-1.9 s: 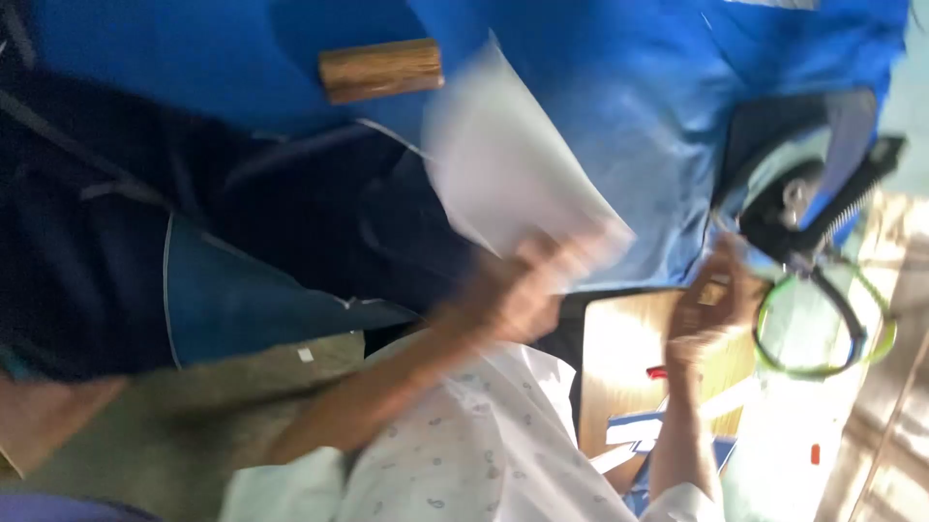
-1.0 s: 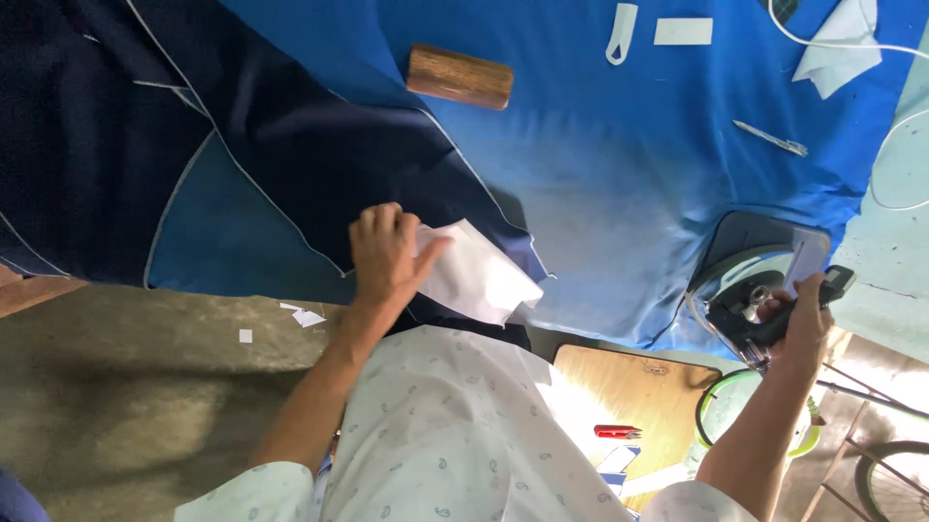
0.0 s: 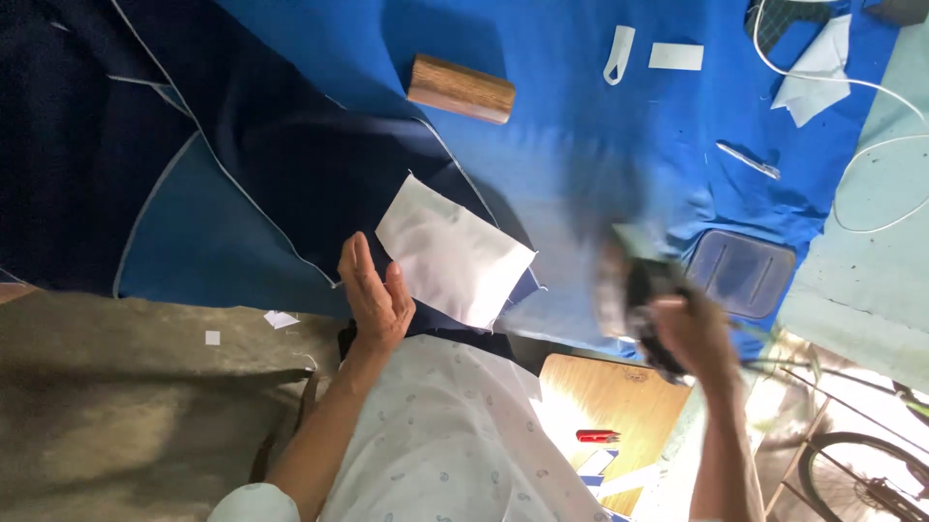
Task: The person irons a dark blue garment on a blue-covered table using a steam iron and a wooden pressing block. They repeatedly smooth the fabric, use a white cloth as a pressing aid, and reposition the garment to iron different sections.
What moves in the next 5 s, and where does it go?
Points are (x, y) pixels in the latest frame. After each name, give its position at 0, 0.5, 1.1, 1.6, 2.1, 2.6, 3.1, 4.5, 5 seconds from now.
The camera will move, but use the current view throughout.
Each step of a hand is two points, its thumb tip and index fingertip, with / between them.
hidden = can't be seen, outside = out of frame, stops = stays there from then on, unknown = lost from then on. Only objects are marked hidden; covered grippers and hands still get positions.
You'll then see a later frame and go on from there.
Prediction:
steam iron: (646, 302) (438, 228) (433, 238) (412, 219) (391, 194) (402, 203) (397, 208) (510, 325) (489, 295)
wooden pressing block: (460, 90) (460, 90) (460, 90) (460, 90) (460, 90) (464, 84) hidden (386, 216) (374, 204)
left hand: (396, 267)/(365, 238) (392, 253)/(368, 225) (387, 258)/(356, 235) (324, 234)/(309, 201) (443, 101)/(461, 48) (478, 116)/(511, 61) (407, 0)/(351, 30) (416, 263)/(445, 235) (412, 240)/(429, 196)
right hand: (644, 304)/(643, 326) (409, 240)/(459, 238) (401, 216)/(447, 232) (360, 214)/(413, 228) (341, 193)/(391, 229) (343, 199)/(393, 237) (340, 203)/(388, 222) (508, 302)/(504, 335) (439, 308)/(467, 316)

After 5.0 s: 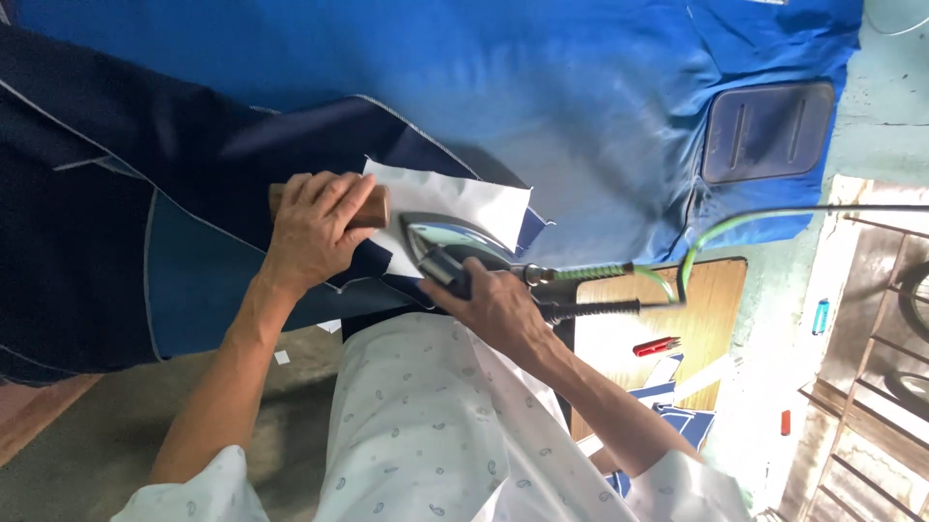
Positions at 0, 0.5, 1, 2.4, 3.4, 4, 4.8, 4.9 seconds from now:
steam iron: (462, 261) (452, 272) (454, 272) (752, 195) (743, 194) stops
white pressing cloth: (443, 212) (443, 212) (443, 212) (443, 212) (315, 302) (278, 312) (443, 246) (437, 242)
wooden pressing block: (330, 204) (327, 206) (329, 203) (386, 41) stops
dark blue trouser panel: (254, 160) (254, 160) (254, 160) (254, 160) (310, 182) (278, 194) (247, 198) (247, 198)
left hand: (378, 227)/(377, 177) (376, 221)/(367, 172) (381, 219)/(370, 171) (382, 122)/(363, 116) (240, 221)/(220, 231) (305, 242)/(281, 221) (381, 217)/(370, 197) (399, 237)/(397, 214)
right hand: (423, 287)/(459, 284) (419, 309)/(454, 303) (430, 313)/(461, 306) (821, 142)/(814, 171) (412, 295)/(425, 244) (418, 278)/(417, 240) (515, 247)/(518, 224) (551, 230)/(557, 205)

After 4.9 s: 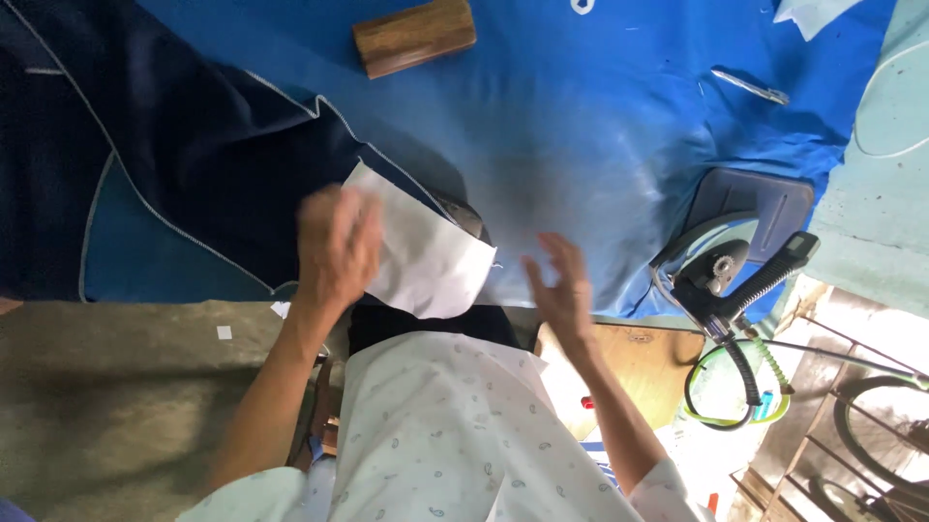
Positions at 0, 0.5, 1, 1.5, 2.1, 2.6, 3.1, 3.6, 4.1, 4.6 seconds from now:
steam iron: (718, 270) (720, 272) (530, 246) (360, 197) (337, 213) (344, 228) (277, 233) (282, 244) (311, 250) (280, 248)
left hand: (379, 230)/(383, 206) (346, 225)/(370, 227) (329, 216)/(343, 204) (326, 239)/(293, 210) (324, 239)/(292, 210) (103, 169)/(48, 128) (65, 91)/(68, 57) outside outside (25, 91)/(28, 58)
right hand: (531, 261)/(543, 238) (772, 245)/(749, 265) (525, 271)/(547, 254) (322, 215)/(387, 215) (293, 180)/(362, 205) (284, 202)/(351, 241) (240, 178)/(310, 237) (270, 184)/(322, 239) (298, 184)/(359, 239) (253, 190)/(311, 242)

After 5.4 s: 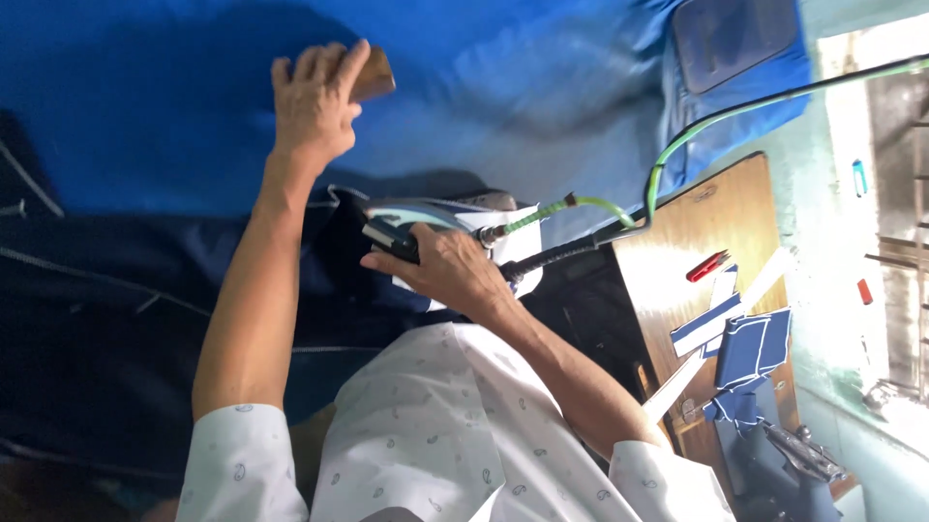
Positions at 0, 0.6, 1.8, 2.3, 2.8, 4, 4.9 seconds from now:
steam iron: (424, 244) (422, 247) (458, 282) (501, 277) (717, 149) (753, 77) (753, 77)
white pressing cloth: (501, 246) (501, 246) (501, 246) (501, 246) (501, 246) (463, 262) outside
wooden pressing block: (345, 78) (310, 89) (364, 242) (380, 240) (405, 255) (320, 107) (320, 107)
dark blue trouser panel: (196, 276) (196, 276) (196, 276) (196, 276) (196, 276) (196, 276) (295, 264)
left hand: (352, 107)/(363, 48) (337, 112)/(311, 51) (413, 251)/(398, 203) (424, 247)/(417, 204) (448, 263)/(455, 225) (414, 231)/(402, 224) (503, 230)/(501, 224)
right hand: (369, 262)/(432, 262) (376, 288)/(430, 273) (419, 335)/(456, 310) (490, 338)/(516, 312) (730, 96)/(716, 147) (639, 249)/(635, 248) (572, 273)/(567, 275)

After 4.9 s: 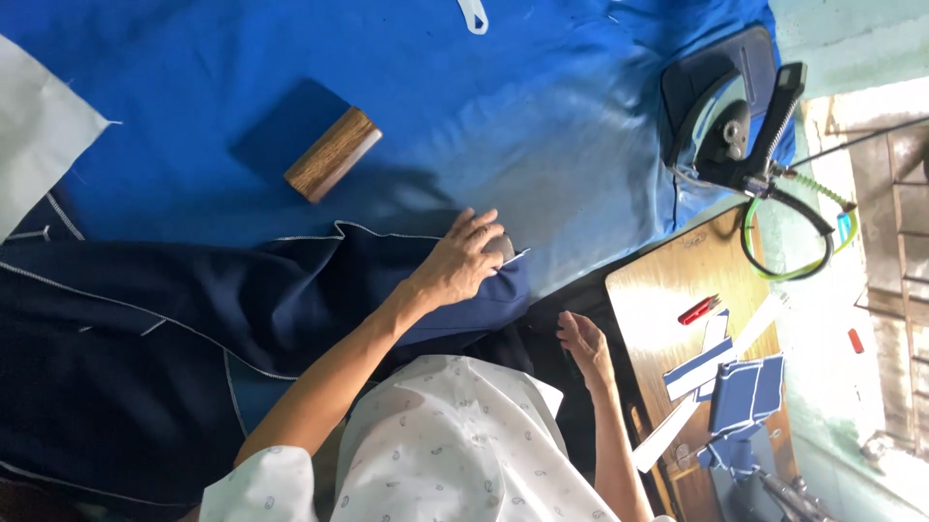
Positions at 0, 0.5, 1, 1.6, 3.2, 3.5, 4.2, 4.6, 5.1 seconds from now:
dark blue trouser panel: (298, 297) (156, 363) (180, 327) (327, 225) (316, 273) (328, 279) (342, 300) (347, 303) (352, 296)
dark padded pressing cushion: (498, 246) (429, 299) (98, 84) (112, 102) stops
left hand: (498, 269)/(496, 264) (35, 474)/outside (181, 436)/(185, 399) (73, 319)/(55, 292) unknown
right hand: (564, 313)/(560, 314) (475, 304)/(456, 294) (216, 174)/(179, 218) (614, 194)/(553, 218) (565, 208)/(584, 170) (639, 189)/(641, 176) (613, 205)/(599, 200) (580, 178)/(593, 168) (615, 168)/(628, 179)

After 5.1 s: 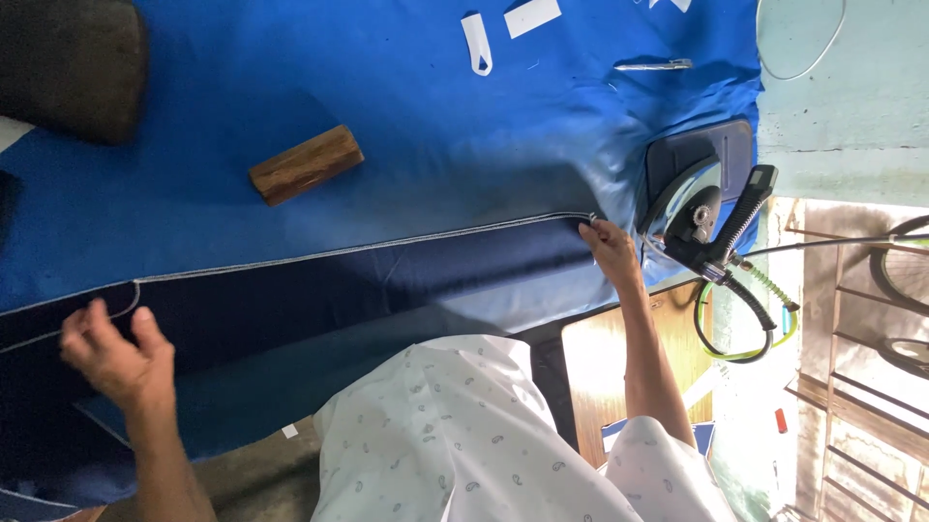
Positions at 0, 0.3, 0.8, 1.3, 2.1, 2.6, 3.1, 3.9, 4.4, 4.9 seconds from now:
steam iron: (701, 218) (701, 218) (701, 218) (701, 218) (701, 218) (701, 218) (701, 218) (507, 290) (337, 304) (316, 314)
wooden pressing block: (306, 164) (306, 164) (306, 164) (306, 164) (306, 164) (367, 187) (379, 204) stops
dark blue trouser panel: (305, 297) (306, 299) (306, 301) (337, 267) stops
left hand: (141, 312)/(105, 300) (128, 318)/(121, 314) (144, 314)/(124, 303) (262, 307)/(281, 298) (278, 220)/(260, 181) (394, 202)/(336, 151) (299, 297)/(280, 282) (293, 327)/(279, 298) (150, 340)/(114, 322) (239, 353)/(266, 353)
right hand: (581, 228)/(591, 241) (583, 216)/(590, 229) (583, 205)/(592, 212) (462, 289)/(468, 281) (450, 266)/(453, 259) (519, 233)/(523, 221) (737, 182)/(756, 208) (488, 303)/(515, 275) (318, 345)/(346, 303) (296, 340)/(329, 309)

